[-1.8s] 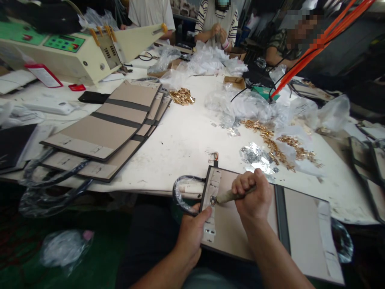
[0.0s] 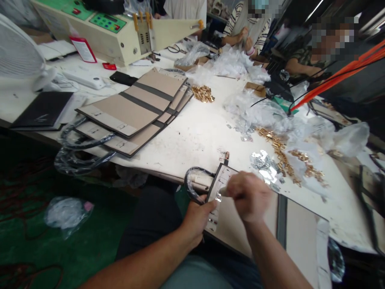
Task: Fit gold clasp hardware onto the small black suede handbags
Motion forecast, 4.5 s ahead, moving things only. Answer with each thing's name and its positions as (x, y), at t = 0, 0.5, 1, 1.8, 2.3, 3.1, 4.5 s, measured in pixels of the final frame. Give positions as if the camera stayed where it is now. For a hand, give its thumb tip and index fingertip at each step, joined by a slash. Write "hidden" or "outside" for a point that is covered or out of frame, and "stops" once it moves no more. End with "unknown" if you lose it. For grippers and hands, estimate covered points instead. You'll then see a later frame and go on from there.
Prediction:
beige bag panel with black stripes: (269, 225) (273, 233) (273, 223) (270, 226) (270, 229) (267, 223) (263, 229)
wooden-handled hand tool: (227, 192) hidden hidden (258, 213) (261, 212) hidden (253, 205)
left hand: (222, 202)/(219, 200) (223, 209)/(217, 204) (214, 185)/(218, 167) (221, 189)/(227, 174) (221, 181)/(226, 174) (224, 168)/(217, 169) (224, 171)/(217, 171)
right hand: (251, 181)/(244, 200) (231, 181)/(230, 180) (232, 176)/(229, 177) (232, 182)/(229, 185) (232, 182)/(228, 183) (258, 180)/(254, 177) (231, 179)/(230, 180)

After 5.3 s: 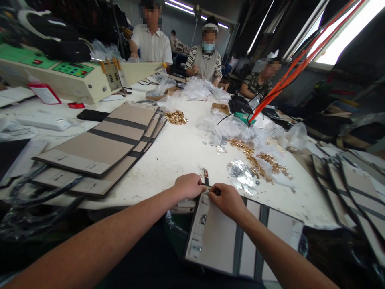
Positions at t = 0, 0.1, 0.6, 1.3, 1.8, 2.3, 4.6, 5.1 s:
beige bag panel with black stripes: (107, 134) (107, 134) (107, 134) (107, 134) (107, 134) (107, 134) (105, 134) (106, 144)
wooden-handled hand tool: hidden hidden hidden (221, 184) (216, 181) (211, 185) hidden hidden
left hand: (206, 188)/(199, 190) (207, 189)/(201, 191) (209, 192)/(205, 194) (208, 191)/(203, 192) (206, 191)/(203, 193) (206, 192)/(203, 193) (129, 135)/(122, 129) (102, 129)/(84, 125)
right hand: (211, 193)/(211, 196) (211, 193)/(212, 196) (213, 192)/(214, 195) (235, 163)/(233, 178) (215, 158)/(219, 174) (213, 162)/(218, 178) unknown

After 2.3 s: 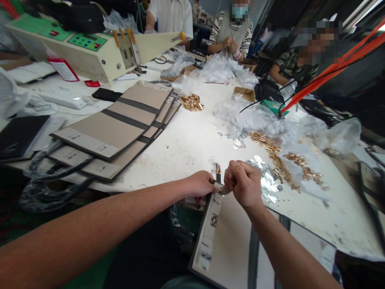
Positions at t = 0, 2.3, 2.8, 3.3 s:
beige bag panel with black stripes: (119, 117) (115, 112) (118, 124) (99, 78)
wooden-handled hand tool: (227, 189) hidden hidden (258, 187)
left hand: (217, 189)/(214, 190) (137, 115)/(129, 108) (111, 107)/(94, 101) outside

